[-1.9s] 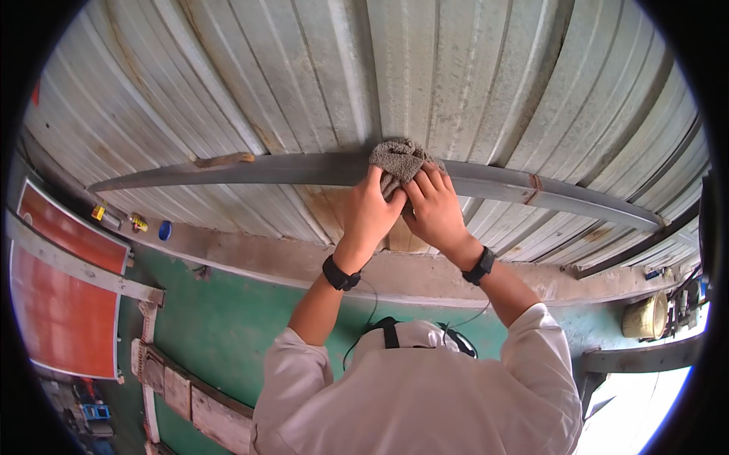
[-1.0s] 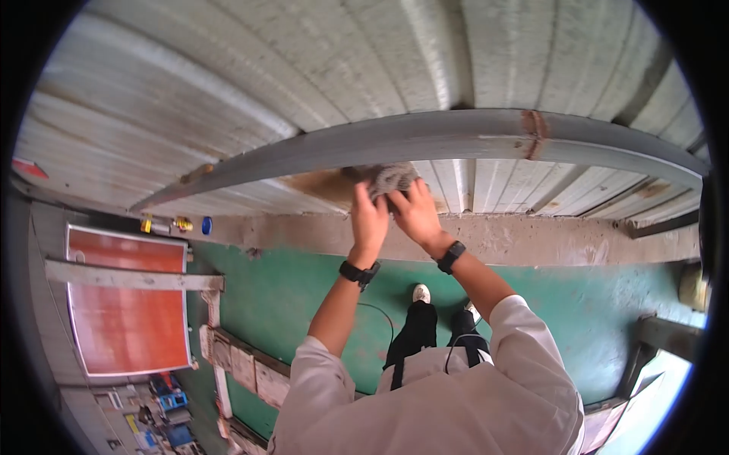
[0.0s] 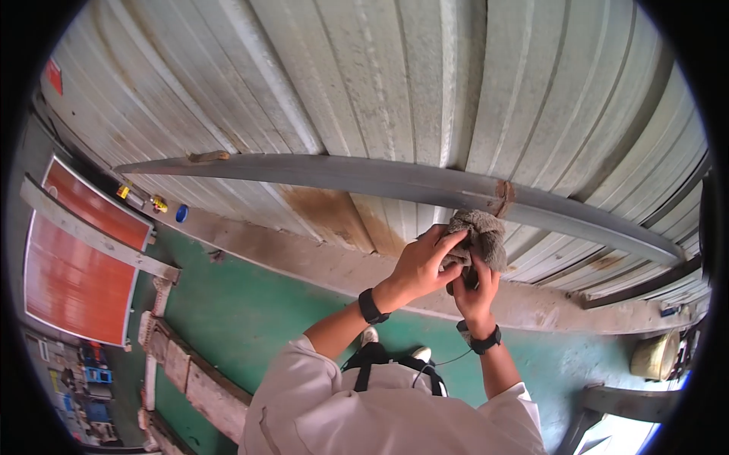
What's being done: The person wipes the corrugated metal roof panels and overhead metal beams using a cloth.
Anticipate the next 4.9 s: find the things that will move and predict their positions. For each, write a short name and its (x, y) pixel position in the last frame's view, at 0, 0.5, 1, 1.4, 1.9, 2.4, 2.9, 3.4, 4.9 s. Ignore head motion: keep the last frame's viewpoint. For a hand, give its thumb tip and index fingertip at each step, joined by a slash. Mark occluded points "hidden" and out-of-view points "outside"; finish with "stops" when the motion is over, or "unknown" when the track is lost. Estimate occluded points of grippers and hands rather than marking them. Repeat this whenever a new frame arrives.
gray-brown cloth: (478, 238) (377, 161) (235, 156) (239, 161) (270, 138) (238, 113) (289, 114) (251, 60) (190, 89)
left hand: (457, 264)/(463, 228) (364, 192)/(355, 170) (232, 177)/(227, 168) (236, 180)/(229, 167) (248, 174)/(227, 146) (228, 133)/(220, 116) (272, 142)/(262, 119) (240, 98)/(222, 73) (193, 114)/(182, 102)
right hand: (457, 272)/(469, 251) (361, 208)/(360, 168) (230, 192)/(226, 171) (241, 196)/(233, 178) (291, 180)/(270, 151) (248, 149)/(233, 130) (294, 160)/(291, 127) (266, 107)/(261, 76) (202, 121)/(192, 105)

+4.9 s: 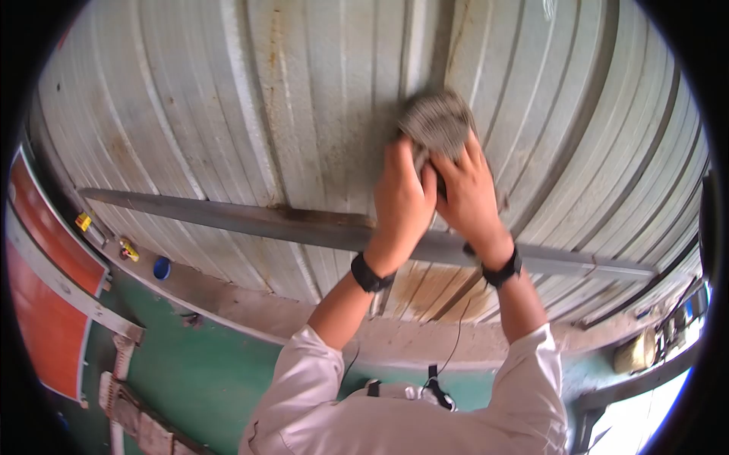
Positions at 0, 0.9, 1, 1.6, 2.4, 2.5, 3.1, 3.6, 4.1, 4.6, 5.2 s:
gray-brown cloth: (436, 125) (501, 246) (512, 252) (455, 246) (297, 143) (287, 140) (349, 151) (383, 120) (291, 123) (382, 143) (296, 114)
left hand: (427, 162)/(414, 135) (490, 272)/(480, 250) (498, 278)/(492, 255) (436, 274)/(429, 252) (288, 192)/(270, 159) (279, 180)/(269, 155) (335, 188)/(319, 164) (370, 159)/(354, 125) (279, 156)/(273, 144) (356, 172)/(349, 150) (287, 148)/(275, 125)
right hand: (430, 177)/(428, 148) (482, 284)/(494, 256) (489, 286)/(504, 260) (429, 285)/(439, 258) (296, 190)/(282, 160) (285, 183)/(276, 160) (338, 193)/(340, 175) (371, 165)/(372, 144) (300, 173)/(287, 149) (367, 185)/(365, 157) (307, 161)/(289, 134)

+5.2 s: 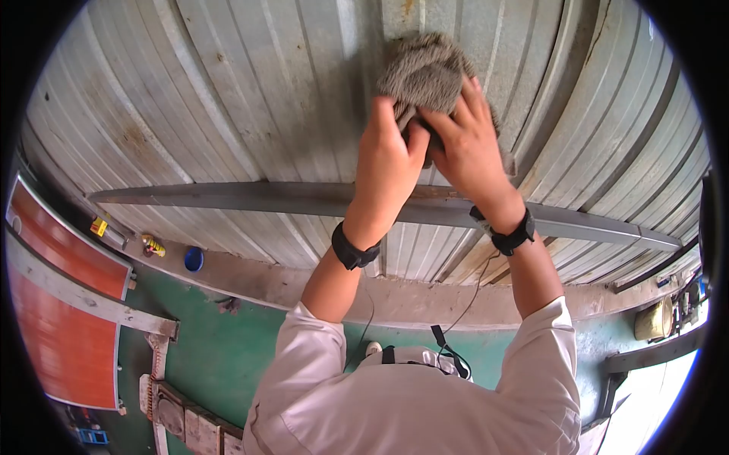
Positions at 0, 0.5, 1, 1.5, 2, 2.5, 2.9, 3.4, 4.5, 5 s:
gray-brown cloth: (425, 77) (404, 218) (475, 228) (378, 226) (434, 222) (469, 231) (412, 232) (282, 199) (307, 138) (305, 65)
left hand: (417, 118)/(401, 88) (401, 256)/(382, 238) (463, 255)/(454, 234) (373, 249)/(363, 229) (447, 246)/(441, 237) (472, 255)/(468, 237) (412, 268)/(396, 240) (287, 233)/(264, 209) (288, 169)/(278, 150) (286, 112)/(275, 82)
right hand: (431, 133)/(417, 101) (411, 257)/(396, 243) (465, 257)/(463, 243) (381, 258)/(373, 244) (446, 260)/(440, 246) (478, 264)/(474, 249) (438, 267)/(437, 259) (306, 241)/(302, 233) (300, 177)/(303, 146) (300, 123)/(305, 88)

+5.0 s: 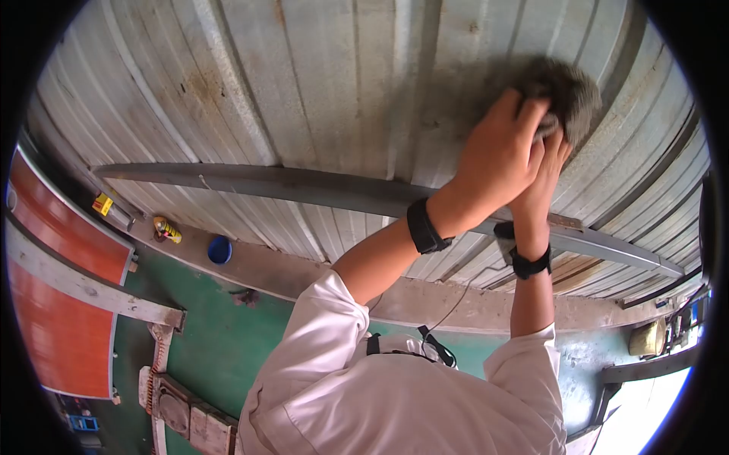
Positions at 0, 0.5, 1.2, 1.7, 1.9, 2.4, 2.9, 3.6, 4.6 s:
gray-brown cloth: (560, 99) (422, 46) (460, 203) (474, 207) (403, 202) (400, 208) (505, 256) (479, 252) (284, 125)
left hand: (534, 135)/(545, 104) (409, 87)/(385, 42) (461, 229)/(444, 194) (454, 236)/(451, 207) (391, 225)/(385, 199) (394, 232)/(392, 224) (502, 279)/(491, 241) (454, 293)/(462, 257) (279, 142)/(271, 101)
right hand: (507, 140)/(528, 110) (400, 107)/(402, 73) (432, 253)/(454, 218) (433, 250)/(454, 214) (379, 256)/(388, 214) (396, 250)/(398, 228) (489, 296)/(491, 275) (488, 318)/(481, 258) (303, 143)/(279, 114)

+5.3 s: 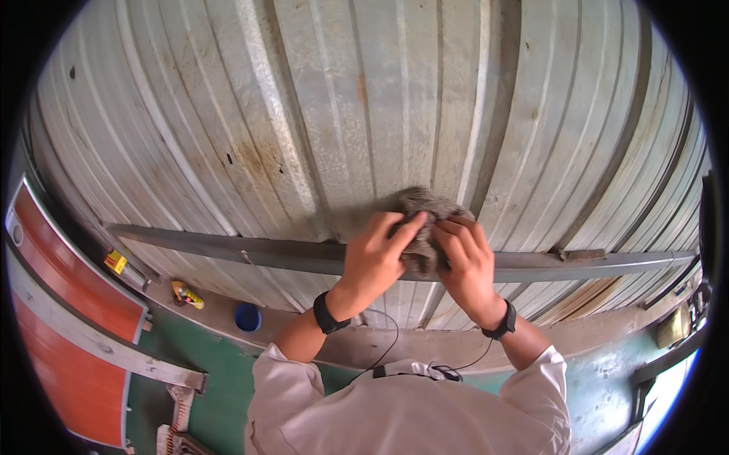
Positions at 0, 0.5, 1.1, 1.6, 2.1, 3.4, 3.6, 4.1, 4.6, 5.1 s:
gray-brown cloth: (424, 231) (414, 163) (455, 193) (430, 215) (327, 177) (415, 262) (386, 263) (363, 257) (452, 275) (459, 310)
left hand: (401, 246)/(424, 215) (393, 176)/(403, 137) (421, 207)/(456, 173) (402, 228)/(427, 197) (316, 198)/(316, 157) (399, 285)/(415, 255) (372, 281)/(387, 254) (361, 285)/(358, 259) (460, 297)/(459, 272) (447, 316)/(464, 305)
right hand: (444, 254)/(436, 229) (439, 188)/(430, 153) (471, 206)/(470, 177) (455, 239)/(442, 204) (356, 192)/(337, 163) (426, 289)/(423, 267) (396, 283)/(393, 265) (373, 278)/(372, 269) (463, 294)/(468, 279) (458, 319)/(465, 305)

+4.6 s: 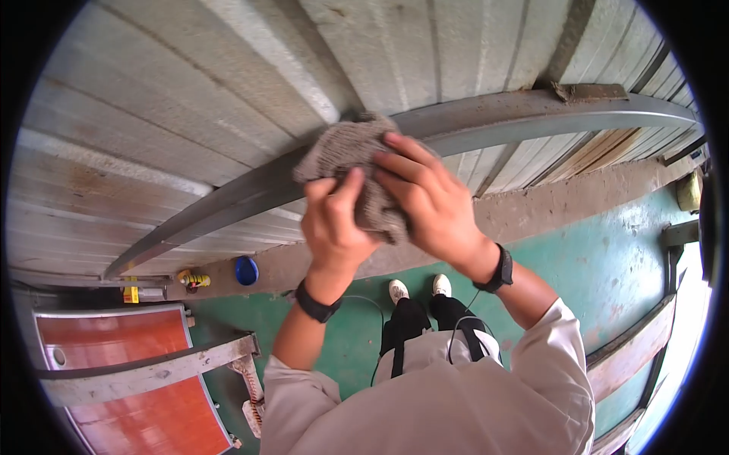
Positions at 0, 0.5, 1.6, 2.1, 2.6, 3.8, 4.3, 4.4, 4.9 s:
gray-brown cloth: (359, 173) (433, 194) (422, 195) (479, 172) (385, 210) (330, 228) (188, 283) (151, 319) (141, 371)
left hand: (395, 197)/(360, 168) (419, 207)/(436, 187) (413, 216)/(419, 199) (464, 191)/(475, 173) (375, 230)/(378, 216) (322, 244)/(324, 233) (194, 305)/(171, 303) (149, 348)/(129, 355) (119, 418)/(121, 388)
right hand: (393, 195)/(383, 174) (437, 205)/(439, 185) (422, 214)/(430, 191) (467, 187)/(483, 163) (389, 223)/(389, 200) (331, 244)/(331, 221) (214, 296)/(191, 273) (191, 317)/(166, 299) (196, 363)/(175, 352)

